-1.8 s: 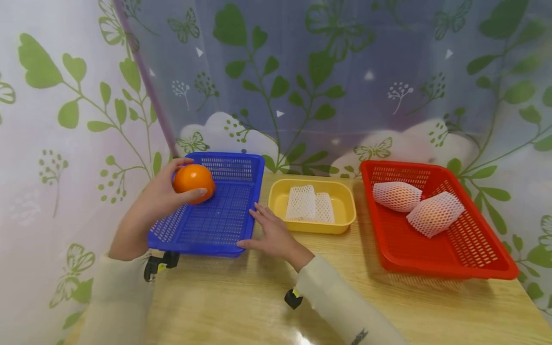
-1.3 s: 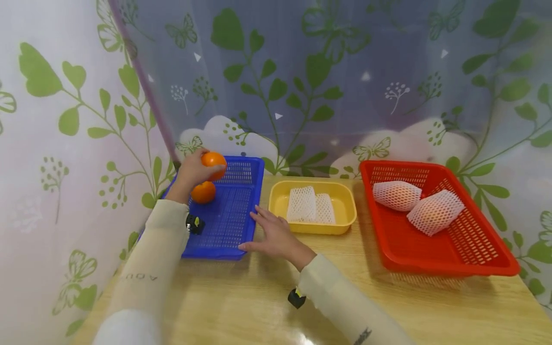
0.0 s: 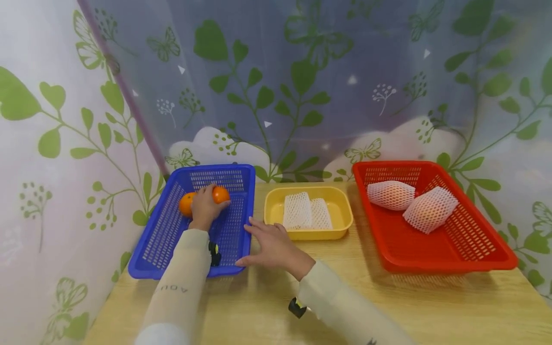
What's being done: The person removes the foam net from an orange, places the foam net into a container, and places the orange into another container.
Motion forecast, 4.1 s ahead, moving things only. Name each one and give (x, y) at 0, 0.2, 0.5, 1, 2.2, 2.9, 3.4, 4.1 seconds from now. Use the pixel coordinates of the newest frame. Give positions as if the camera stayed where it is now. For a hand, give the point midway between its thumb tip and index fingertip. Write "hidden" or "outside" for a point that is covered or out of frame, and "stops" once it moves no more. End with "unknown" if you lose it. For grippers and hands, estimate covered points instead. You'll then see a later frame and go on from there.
left hand: (224, 192) (226, 194) (228, 198) (229, 196) (230, 194) (237, 179) (254, 167) (303, 185)

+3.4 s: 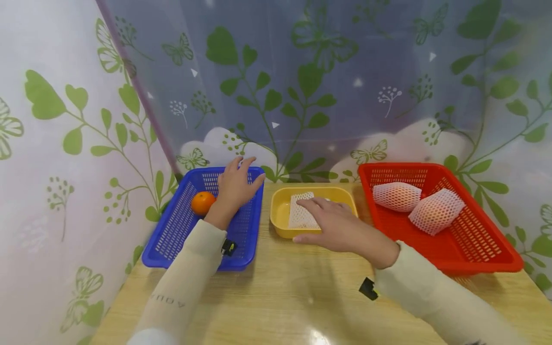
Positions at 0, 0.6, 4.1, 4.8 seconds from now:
orange: (437, 211) hidden (430, 216) (419, 219)
white foam net: (436, 212) (436, 212) (427, 217) (415, 221)
left hand: (261, 167) (308, 184) (393, 242) (382, 233)
right hand: (295, 218) (361, 196) (419, 204) (411, 209)

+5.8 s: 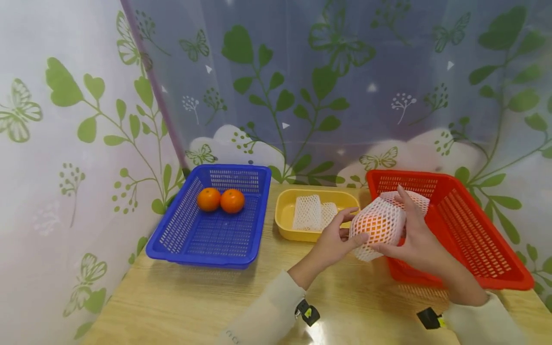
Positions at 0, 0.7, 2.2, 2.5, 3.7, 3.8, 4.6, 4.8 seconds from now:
orange: (377, 228) (345, 232) (323, 273) (323, 277) (322, 280) stops
white foam net: (377, 228) (346, 232) (323, 275) (323, 279) stops
left hand: (360, 218) (329, 222) (322, 262) (322, 265) (320, 264) (319, 262) stops
right hand: (379, 216) (354, 224) (322, 267) (323, 269) (320, 265) stops

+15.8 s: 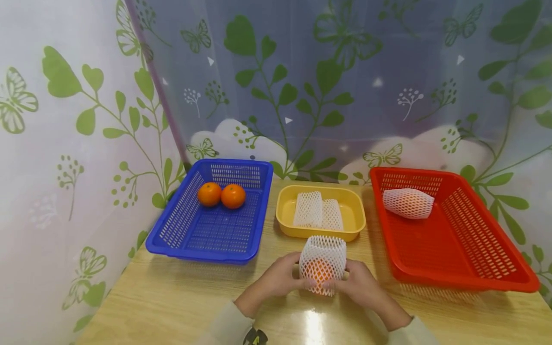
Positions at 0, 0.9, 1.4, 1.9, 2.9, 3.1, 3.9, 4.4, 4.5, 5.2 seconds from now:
white foam net: (323, 264) (321, 259) (324, 256) (323, 256) (320, 251) (322, 249) stops
right hand: (321, 269) (320, 265) (321, 266) (322, 265) (320, 258) (320, 259) (321, 258) (321, 256) (321, 256) (333, 244)

